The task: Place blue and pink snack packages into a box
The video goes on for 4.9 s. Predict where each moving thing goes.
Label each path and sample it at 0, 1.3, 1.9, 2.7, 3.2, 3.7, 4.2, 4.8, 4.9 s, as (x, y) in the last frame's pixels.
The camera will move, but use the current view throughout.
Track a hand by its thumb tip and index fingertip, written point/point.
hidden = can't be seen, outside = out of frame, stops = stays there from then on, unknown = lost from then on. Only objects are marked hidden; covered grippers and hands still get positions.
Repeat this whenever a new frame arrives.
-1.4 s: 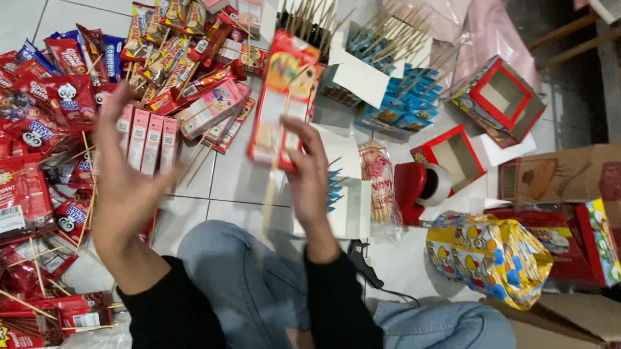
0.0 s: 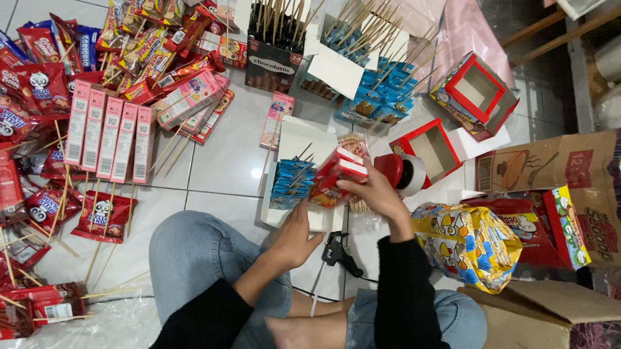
red Pocky box: (213, 118) (208, 113) (231, 118) (238, 130) (183, 170) (190, 246) (394, 210) (328, 200) (323, 199)
red Pocky box: (223, 49) (223, 49) (228, 47) (199, 60) (183, 147) (193, 218) (399, 218) (331, 189) (327, 188)
left hand: (323, 231)/(306, 197) (225, 139)/(216, 112) (223, 156)/(213, 128) (227, 151)/(222, 138) (174, 178)/(185, 153) (175, 228)/(175, 194) (291, 275)/(315, 232) (305, 184)/(302, 179) (303, 189)/(296, 164)
right hand: (337, 184)/(346, 165) (260, 209)/(267, 207) (220, 57)/(217, 51) (194, 83)/(223, 70) (204, 196)/(195, 134) (200, 259)/(212, 202) (386, 223)/(400, 198) (329, 216)/(341, 188) (328, 211)/(344, 188)

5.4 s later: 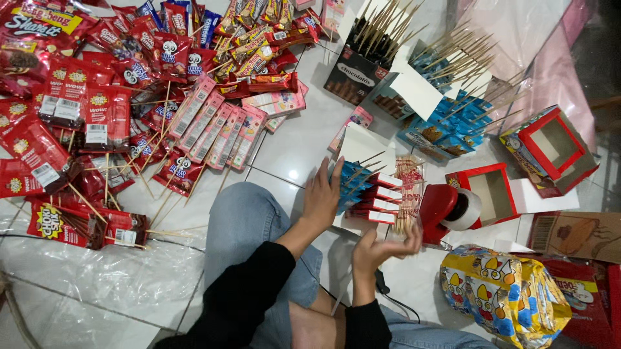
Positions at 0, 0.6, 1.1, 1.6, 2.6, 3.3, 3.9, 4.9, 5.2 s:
pair of red Pocky boxes: (387, 187) (387, 187) (387, 187) (387, 187) (387, 187) (387, 187) (387, 187) (374, 183) (381, 187)
red Pocky box: (378, 216) (378, 216) (378, 216) (378, 216) (378, 216) (378, 216) (378, 216) (364, 212) (367, 219)
red Pocky box: (383, 205) (383, 205) (383, 205) (383, 205) (383, 205) (383, 205) (383, 205) (370, 199) (374, 208)
pair of pink Pocky boxes: (237, 137) (238, 136) (209, 127) (356, 212) (341, 203) (344, 203) (346, 204) (336, 200) (338, 208)
left hand: (334, 201)/(339, 158) (208, 167)/(197, 155) (205, 210)/(217, 220) (331, 229)/(345, 175) (341, 220)/(349, 181) (349, 222)/(350, 176) (352, 221)/(347, 169) (332, 220)/(334, 164) (287, 181)/(286, 138)
right hand: (377, 233)/(407, 227) (244, 146)/(217, 145) (223, 142)/(219, 112) (348, 231)/(363, 209) (333, 226)/(349, 209) (361, 233)/(418, 220) (356, 227)/(393, 197) (395, 192)/(372, 183) (406, 208)/(377, 194)

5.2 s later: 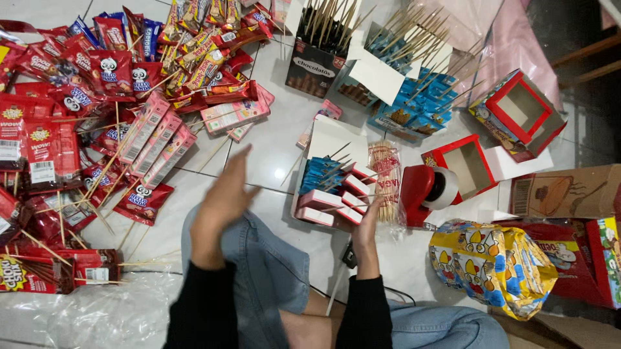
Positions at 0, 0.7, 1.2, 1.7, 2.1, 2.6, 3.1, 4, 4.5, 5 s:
pink Pocky box: (243, 129) (242, 131) (244, 152) (238, 179) (241, 189) (330, 278) (291, 256) (377, 282) (377, 244) (351, 232)
pink Pocky box: (325, 113) (325, 113) (285, 144) (254, 172) (266, 185) (366, 275) (388, 244) (392, 232) stops
left hand: (258, 191)/(249, 146) (231, 164)/(220, 158) (230, 170)/(232, 174) (237, 198)/(247, 152) (243, 204)/(256, 177) (311, 283)/(323, 270) (262, 254)/(268, 238) (353, 287)/(357, 267) (335, 261)/(333, 234) (327, 246)/(325, 237)
right hand: (385, 198)/(355, 187) (273, 186)/(280, 167) (252, 189)/(250, 182) (264, 158)/(253, 151) (229, 210)/(273, 162) (341, 296)/(347, 252) (377, 246)/(378, 230) (367, 288)/(369, 272) (378, 249)/(384, 237) (354, 241)/(353, 228)

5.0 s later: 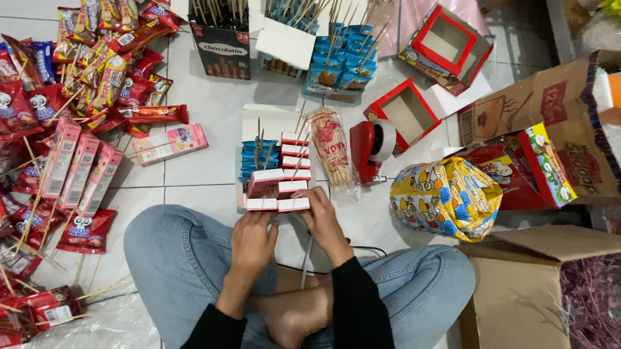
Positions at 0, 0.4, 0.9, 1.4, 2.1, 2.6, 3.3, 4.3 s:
pink Pocky box: (170, 143) (170, 143) (170, 143) (170, 143) (185, 129) (262, 190) (377, 186) (326, 154)
left hand: (279, 223)/(276, 215) (275, 222)/(271, 212) (232, 187)/(235, 178) (229, 182)/(232, 175) (184, 142)/(180, 117) (285, 238)/(308, 230) (233, 212)/(193, 159) (271, 215)/(246, 170)
right hand: (300, 211)/(294, 199) (283, 216)/(293, 194) (326, 172)/(317, 149) (312, 157)/(290, 154) (334, 191)/(326, 173) (329, 242)/(310, 188) (343, 182)/(359, 173) (309, 162)/(340, 146)

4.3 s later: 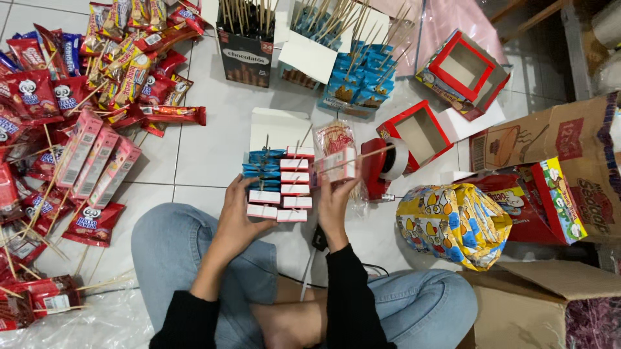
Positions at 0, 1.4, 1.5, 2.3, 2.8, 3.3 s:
pink Pocky box: (337, 167) (318, 170) stops
pink Pocky box: (114, 173) (114, 159) (120, 161) (349, 212) (324, 198) (322, 197)
left hand: (277, 223)/(257, 176) (108, 186)/(97, 167) (103, 188)/(99, 165) (280, 245)/(252, 225) (305, 214)/(276, 210) (302, 211)/(276, 211)
right hand: (320, 173)/(352, 160) (336, 230)/(333, 217) (337, 237)/(336, 225) (326, 222)/(343, 194) (307, 218)/(317, 185) (305, 216)/(323, 176)

